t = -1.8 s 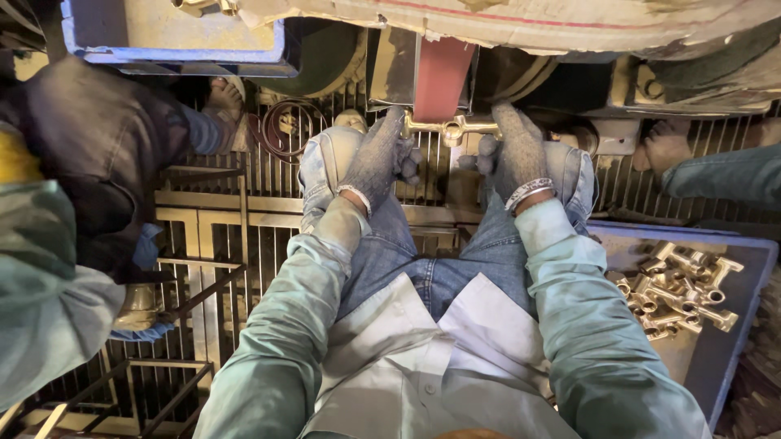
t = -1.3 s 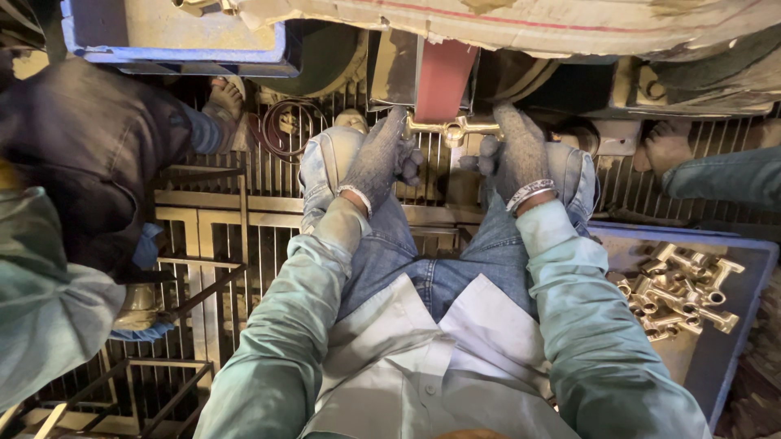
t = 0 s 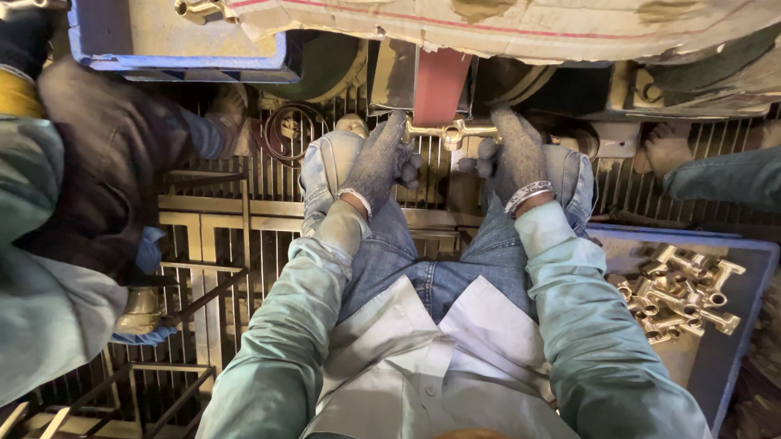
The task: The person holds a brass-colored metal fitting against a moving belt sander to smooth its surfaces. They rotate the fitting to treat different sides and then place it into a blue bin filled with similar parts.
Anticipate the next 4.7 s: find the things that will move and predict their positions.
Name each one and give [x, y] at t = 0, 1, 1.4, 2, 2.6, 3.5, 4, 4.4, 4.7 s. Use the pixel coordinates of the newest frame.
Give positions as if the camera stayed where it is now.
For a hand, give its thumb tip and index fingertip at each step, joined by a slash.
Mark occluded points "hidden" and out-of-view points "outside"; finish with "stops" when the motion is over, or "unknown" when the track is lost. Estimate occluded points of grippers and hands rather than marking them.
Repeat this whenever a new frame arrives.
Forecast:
brass cross-shaped fitting: [453, 133] [452, 138] [452, 134] [452, 136] [453, 135] [417, 159] [407, 137] [403, 131] [400, 128]
left hand: [400, 107]/[414, 122] [399, 120]/[411, 123] [400, 114]/[413, 124] [400, 116]/[412, 123] [400, 115]/[413, 125] [370, 170]/[370, 154] [365, 142]/[361, 129] [358, 127]/[358, 123] [356, 114]/[360, 119]
right hand: [500, 109]/[488, 119] [503, 120]/[486, 127] [503, 113]/[484, 122] [505, 114]/[489, 120] [503, 113]/[489, 122] [466, 132]/[446, 134] [459, 96]/[424, 120] [452, 103]/[430, 121] [447, 103]/[430, 119]

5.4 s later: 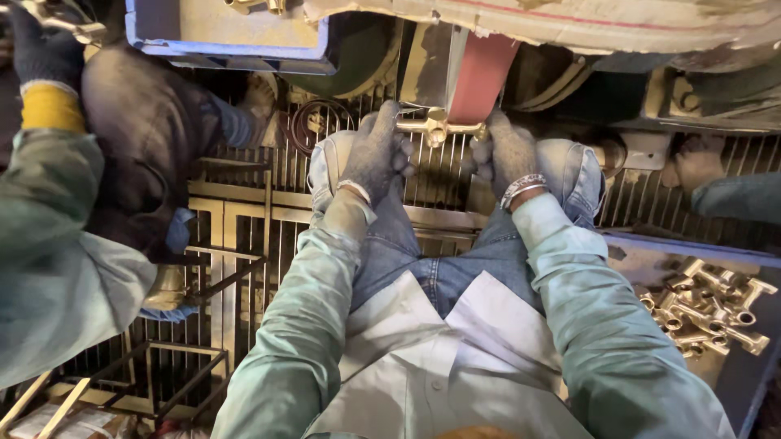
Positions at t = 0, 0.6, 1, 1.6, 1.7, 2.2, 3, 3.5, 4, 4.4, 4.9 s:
brass cross-shaped fitting: [437, 127] [434, 159] [495, 184] [464, 180] [477, 164] [481, 134] [488, 123] [486, 130] [480, 159] [440, 140] [441, 128]
left hand: [392, 101]/[401, 113] [384, 120]/[400, 122] [457, 176]/[463, 159] [426, 142]/[430, 155] [431, 132]/[436, 146] [436, 94]/[457, 109] [428, 81]/[449, 107] [438, 92]/[452, 110] [437, 169]/[425, 127] [399, 135]/[398, 124] [404, 120]/[397, 107]
right hand: [488, 102]/[477, 132] [477, 183]/[483, 160] [464, 223]/[477, 172] [486, 191]/[484, 184] [528, 160]/[512, 162] [527, 131]/[513, 132] [530, 91]/[513, 104] [537, 99]/[515, 107] [561, 147]/[520, 148] [501, 105]/[464, 126] [482, 95]/[454, 112]

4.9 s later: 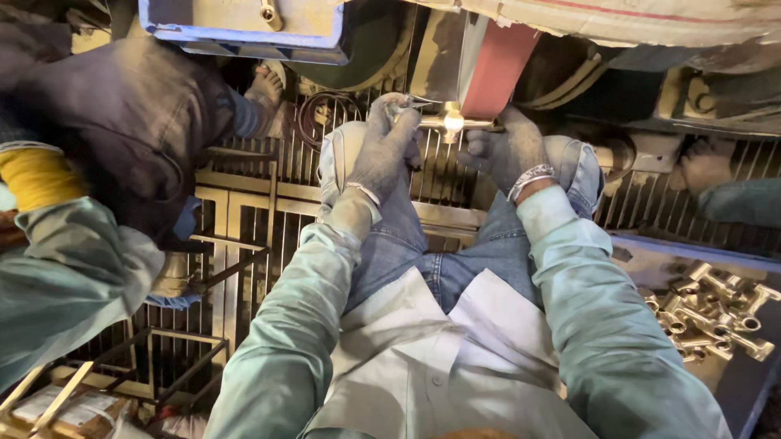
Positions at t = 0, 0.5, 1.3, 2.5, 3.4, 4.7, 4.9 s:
brass cross-shaped fitting: [453, 122] [446, 119] [453, 146] [487, 139] [497, 131] [489, 196] [488, 160]
left hand: [416, 113]/[409, 99] [409, 89]/[413, 105] [410, 120]/[423, 116] [484, 133]/[480, 137] [487, 134]/[479, 135] [468, 146]/[471, 161] [447, 131]/[454, 147]
right hand: [495, 90]/[466, 106] [502, 89]/[479, 110] [510, 158]/[504, 134] [489, 136]/[495, 116] [485, 121]/[482, 125] [494, 172]/[486, 188] [554, 139]/[515, 153]

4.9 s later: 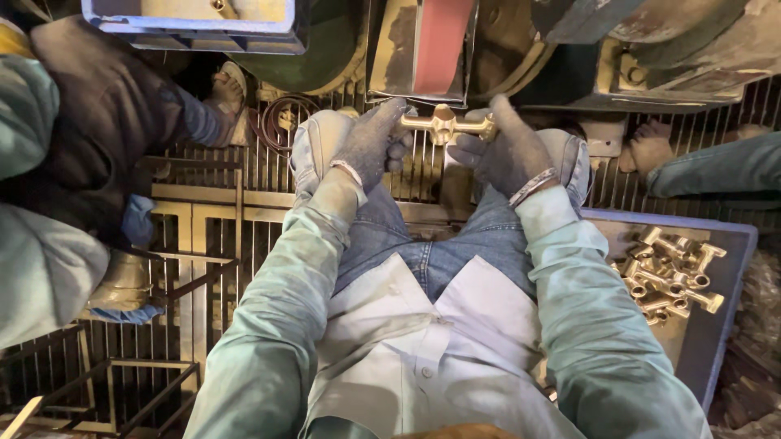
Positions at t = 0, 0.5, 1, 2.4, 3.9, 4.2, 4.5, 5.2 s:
brass cross-shaped fitting: [443, 124] [431, 107] stops
left hand: [402, 97]/[410, 115] [385, 71]/[397, 90] stops
right hand: [502, 97]/[468, 115] [462, 93]/[461, 102] [459, 87]/[456, 96] stops

